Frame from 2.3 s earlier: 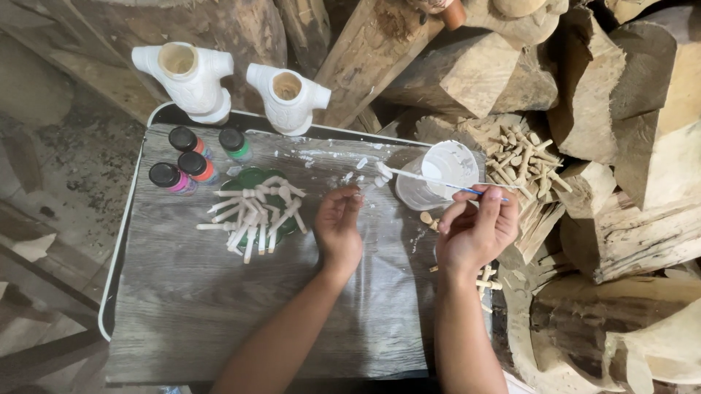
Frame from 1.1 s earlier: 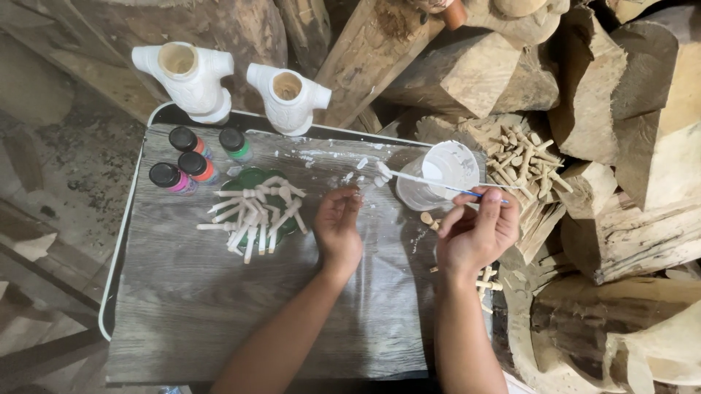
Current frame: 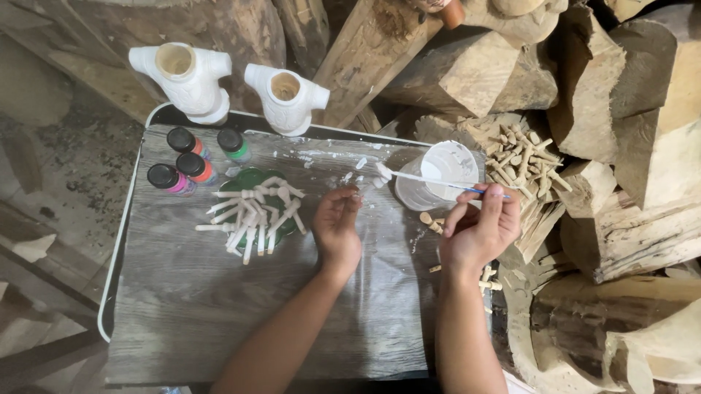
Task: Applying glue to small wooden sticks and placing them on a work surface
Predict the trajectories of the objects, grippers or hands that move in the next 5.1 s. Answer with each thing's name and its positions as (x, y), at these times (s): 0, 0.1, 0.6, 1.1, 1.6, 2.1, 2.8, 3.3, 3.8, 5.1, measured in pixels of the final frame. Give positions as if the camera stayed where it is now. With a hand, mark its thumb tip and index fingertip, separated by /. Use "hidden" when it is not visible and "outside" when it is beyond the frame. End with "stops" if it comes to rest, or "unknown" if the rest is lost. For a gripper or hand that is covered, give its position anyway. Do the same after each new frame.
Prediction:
thin blue-handled paintbrush: (447, 184) (448, 186) (448, 183) (449, 185) (450, 188) (457, 186) (481, 171) (451, 176) (445, 172) (445, 172)
right hand: (505, 191)/(490, 191) (507, 191)/(493, 191) (505, 189)/(488, 189) (505, 192)/(490, 191) (510, 192)/(493, 190) (518, 195)/(501, 192) (506, 195)/(495, 188) (443, 202)/(449, 195) (426, 216)/(441, 195) (386, 208)/(369, 226)

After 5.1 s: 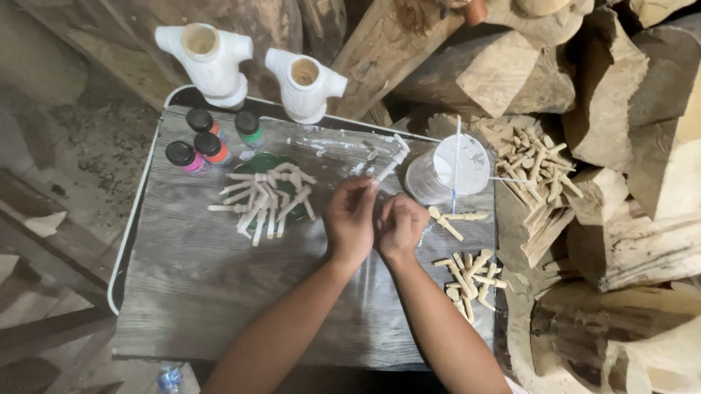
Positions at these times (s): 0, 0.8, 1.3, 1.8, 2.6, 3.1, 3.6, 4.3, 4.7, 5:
white-coated L-shaped wooden stick: (390, 166) (364, 162) (266, 151) (270, 164) stops
left hand: (372, 186)/(370, 182) (340, 183)/(335, 178) (237, 156)/(238, 148) (243, 162)/(242, 154) (233, 162)/(229, 148) (246, 163)/(244, 145) (346, 194)/(352, 185) (379, 203)/(378, 209) (377, 203)/(373, 207) (376, 203)/(371, 209)
right hand: (395, 200)/(377, 217) (393, 197)/(378, 216) (390, 197)/(376, 216) (388, 196)/(375, 217) (387, 194)/(373, 218) (386, 195)/(373, 216) (384, 193)/(369, 214) (389, 197)/(381, 210) (383, 193)/(376, 208) (382, 193)/(373, 209)

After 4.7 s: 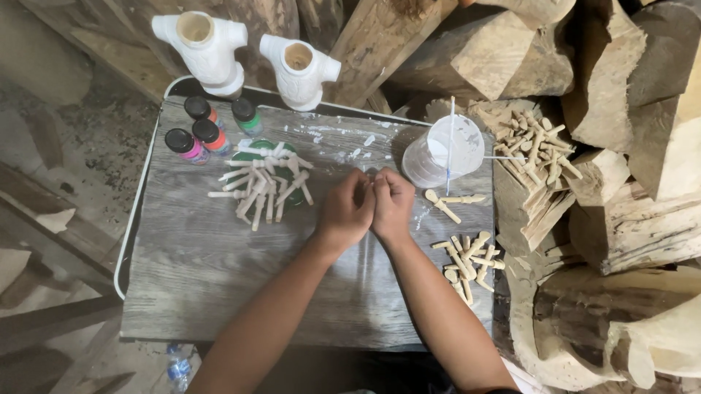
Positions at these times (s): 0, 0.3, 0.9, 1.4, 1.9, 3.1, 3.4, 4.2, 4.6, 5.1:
wooden stick with rounded foot: (442, 207) (442, 207) (442, 207) (440, 204) (434, 203) (367, 197) (369, 186) stops
carved wooden stick with tapered tip: (463, 199) (463, 199) (463, 199) (463, 199) (452, 197) (453, 189) stops
left hand: (372, 186)/(369, 190) (371, 186)/(367, 192) (371, 194)/(367, 194) (371, 197)/(368, 195) (372, 196)/(368, 193) (373, 190)/(374, 178) (375, 193)/(377, 178) (372, 198)/(376, 178) stops
right hand: (379, 176)/(373, 192) (377, 177)/(370, 193) (389, 210)/(388, 213) (439, 224)/(443, 207) (434, 216)/(437, 203) (376, 196)/(375, 185) (375, 195)/(376, 185) (403, 216)/(401, 204) (445, 214)/(454, 207) (439, 200)/(440, 171)

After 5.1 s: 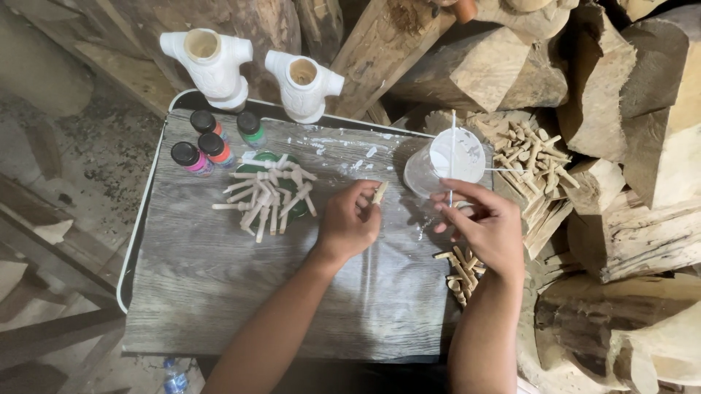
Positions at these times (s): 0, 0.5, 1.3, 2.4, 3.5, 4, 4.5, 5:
thin blue-handled paintbrush: (452, 160) (507, 166) (495, 169) (498, 171) (509, 172) (448, 171) (422, 178) (425, 180)
wooden stick with rounded foot: (379, 195) (380, 195) (380, 195) (380, 196) (377, 191) (363, 184) (366, 178) (365, 176)
left hand: (374, 210)/(378, 191) (374, 209)/(379, 190) (376, 210)/(380, 191) (376, 209)/(380, 190) (372, 201)/(377, 187) (357, 194)/(368, 179) (360, 192)/(366, 173) (361, 188)/(368, 170)
right hand: (443, 210)/(444, 182) (544, 199)/(533, 181) (520, 175)/(506, 168) (531, 182)/(513, 176) (572, 195)/(550, 188) (509, 187)/(489, 179) (458, 187)/(438, 184) (457, 184)/(436, 185)

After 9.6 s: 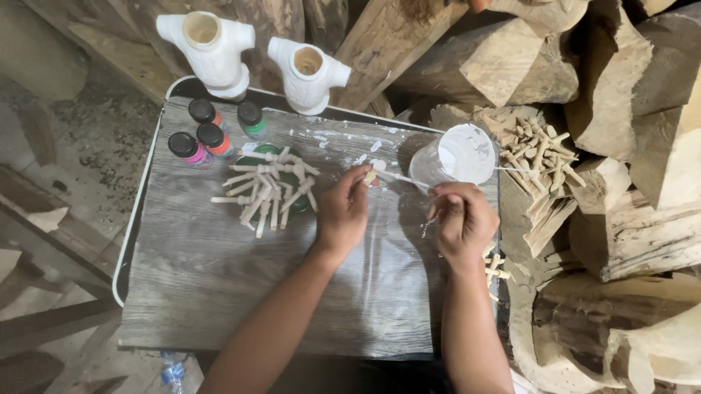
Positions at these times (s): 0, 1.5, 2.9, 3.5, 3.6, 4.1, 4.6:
thin blue-handled paintbrush: (425, 186) (485, 169) (485, 169) (482, 167) (482, 168) (524, 175) (447, 182)
right hand: (455, 193)/(438, 192) (501, 169)/(489, 165) (501, 166)/(487, 164) (496, 165)/(483, 161) (498, 166)/(483, 163) (573, 197)/(552, 186) (503, 208)/(478, 199)

